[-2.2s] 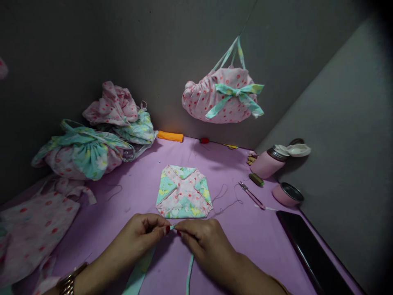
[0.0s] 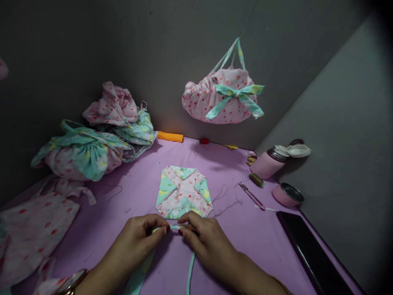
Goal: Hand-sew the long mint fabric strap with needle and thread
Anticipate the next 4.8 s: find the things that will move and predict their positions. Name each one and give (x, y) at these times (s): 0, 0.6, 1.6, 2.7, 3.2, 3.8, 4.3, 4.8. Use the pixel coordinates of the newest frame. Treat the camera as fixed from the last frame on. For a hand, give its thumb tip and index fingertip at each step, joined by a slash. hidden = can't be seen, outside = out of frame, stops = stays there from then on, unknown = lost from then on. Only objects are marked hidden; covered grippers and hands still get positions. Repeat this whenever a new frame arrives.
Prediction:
long mint fabric strap: (174, 228) (173, 228) (175, 231) (177, 218) (169, 214) (174, 218) (178, 225) (181, 226)
sewing needle with thread: (177, 228) (175, 230) (175, 231) (196, 215) (310, 202) (230, 216) (205, 200) (218, 200)
left hand: (168, 228)/(171, 237) (170, 226)/(172, 235) (170, 236)/(173, 247) (165, 217)/(169, 220) (160, 210)/(163, 215) (163, 215)/(167, 220) (166, 225)/(173, 227) (167, 229)/(175, 230)
right hand: (182, 231)/(175, 227) (180, 234)/(169, 235) (174, 234)/(167, 222) (208, 228)/(201, 222) outside/(370, 216) (230, 217)/(228, 232) (217, 198)/(210, 198) (227, 196)/(221, 204)

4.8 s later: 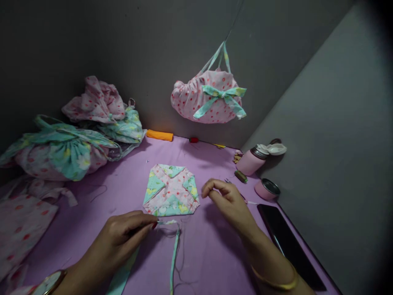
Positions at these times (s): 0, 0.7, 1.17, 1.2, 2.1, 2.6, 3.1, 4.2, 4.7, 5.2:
long mint fabric strap: (167, 222) (168, 223) (166, 228) (166, 228) (170, 231) (170, 233) (165, 231) (160, 221) (158, 222) (156, 225)
sewing needle with thread: (202, 195) (200, 181) (165, 218) (162, 219) (247, 179) (179, 218) (229, 173) (164, 264) (163, 227) (160, 226)
left hand: (153, 226)/(161, 226) (152, 231)/(160, 227) (156, 231)/(165, 234) (156, 232)/(166, 235) (160, 232)/(160, 244) (160, 231)/(160, 242) (161, 231)/(160, 244) (155, 217)/(156, 225) stops
right hand: (211, 192)/(205, 199) (212, 176)/(202, 172) (171, 216)/(167, 217) (166, 221)/(163, 223) (251, 168)/(253, 175) (179, 222)/(182, 229) (230, 172)/(230, 177) (162, 270)/(177, 275) (162, 230)/(163, 230) (161, 228)/(156, 231)

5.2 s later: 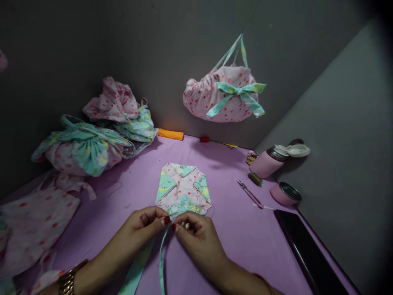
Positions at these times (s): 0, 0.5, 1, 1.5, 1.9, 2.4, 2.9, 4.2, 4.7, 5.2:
long mint fabric strap: (170, 224) (169, 227) (171, 224) (176, 227) (176, 229) (176, 229) (175, 230) (172, 223) stops
sewing needle with thread: (173, 225) (168, 229) (174, 223) (182, 215) (190, 210) (208, 189) (178, 225) (174, 226) stops
left hand: (171, 218)/(169, 225) (173, 218)/(169, 225) (173, 217)/(168, 223) (176, 222)/(168, 232) (175, 225)/(171, 235) (176, 226)/(171, 238) (174, 227)/(174, 239) (171, 223)/(173, 231) (170, 224)/(174, 231) (171, 227)/(175, 230)
right hand: (174, 227)/(169, 230) (170, 231)/(168, 228) (176, 224)/(173, 228) (188, 215)/(184, 217) (190, 209)/(202, 223) (211, 188)/(214, 194) (178, 225)/(180, 234) (178, 229)/(166, 231) (178, 229)/(168, 234) (177, 230)/(169, 227)

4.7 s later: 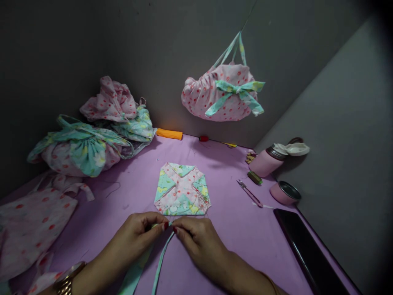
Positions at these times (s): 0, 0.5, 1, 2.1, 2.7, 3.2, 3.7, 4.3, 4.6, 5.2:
long mint fabric strap: (171, 224) (170, 227) (170, 226) (175, 224) (177, 231) (173, 221) (169, 224) stops
sewing needle with thread: (173, 226) (171, 227) (170, 229) (190, 205) (176, 220) (221, 183) (235, 181) (243, 171) (180, 218) (236, 175)
left hand: (169, 225)/(173, 232) (170, 228)/(174, 231) (167, 228)/(167, 240) (168, 224)/(176, 226) (171, 231)/(177, 237) (170, 215)/(165, 223) (172, 217)/(166, 227) (170, 219)/(166, 227) (171, 223)/(168, 233) (171, 222)/(169, 231)
right hand: (177, 229)/(167, 235) (176, 230)/(168, 227) (174, 231)/(168, 222) (196, 203)/(192, 208) (176, 217)/(178, 224) (220, 178)/(227, 183) (235, 179)/(242, 180) (245, 173)/(251, 171) (180, 220)/(189, 233) (235, 176)/(239, 183)

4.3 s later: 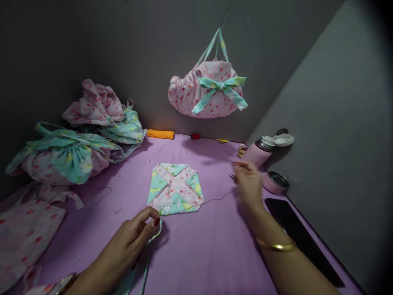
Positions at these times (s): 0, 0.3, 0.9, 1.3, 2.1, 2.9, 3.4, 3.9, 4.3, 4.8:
long mint fabric strap: (160, 224) (162, 226) (163, 224) (162, 222) (165, 221) (166, 224) (169, 229) (166, 230) (166, 226) (164, 226)
sewing needle with thread: (233, 165) (172, 216) (227, 170) (173, 215) (171, 225) (170, 217) (181, 202) (168, 228) stops
left hand: (162, 219)/(159, 227) (163, 222)/(161, 232) (163, 221)/(162, 231) (162, 219)/(161, 228) (159, 215)/(156, 223) (162, 221)/(162, 228) (165, 225)/(164, 234) (164, 228)/(167, 237) (161, 226)/(167, 231) (159, 230)/(164, 222)
right hand: (235, 167)/(240, 165) (172, 219)/(182, 230) (226, 171)/(230, 177) (177, 213)/(175, 217) (174, 234)/(170, 232) (171, 215)/(172, 220) (181, 202)/(188, 213) (170, 228)/(172, 233) (173, 224)/(173, 230) (173, 225)/(170, 231)

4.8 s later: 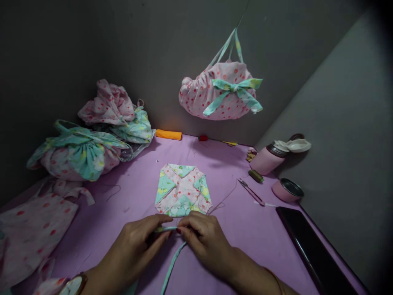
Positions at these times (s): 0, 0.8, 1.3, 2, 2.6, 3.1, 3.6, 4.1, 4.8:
long mint fabric strap: (172, 229) (174, 229) (175, 229) (178, 225) (172, 227) (172, 227) (172, 229) (175, 231) (180, 228)
sewing needle with thread: (176, 229) (180, 229) (180, 229) (189, 216) (175, 229) (174, 228) (174, 230) (173, 232) (193, 199)
left hand: (166, 233)/(172, 225) (165, 234)/(168, 242) (167, 230)/(176, 221) (168, 224)/(170, 232) (168, 227)/(174, 232) (169, 226)/(176, 230) (167, 230)/(176, 232) (168, 235)/(172, 242) (169, 231)/(176, 235)
right hand: (181, 228)/(177, 235) (186, 230)/(183, 234) (187, 230)/(182, 235) (192, 215)/(186, 213) (179, 230)/(169, 235) (180, 231)/(166, 232) (179, 233)/(170, 230) (175, 233)/(168, 220) (200, 199)/(194, 202)

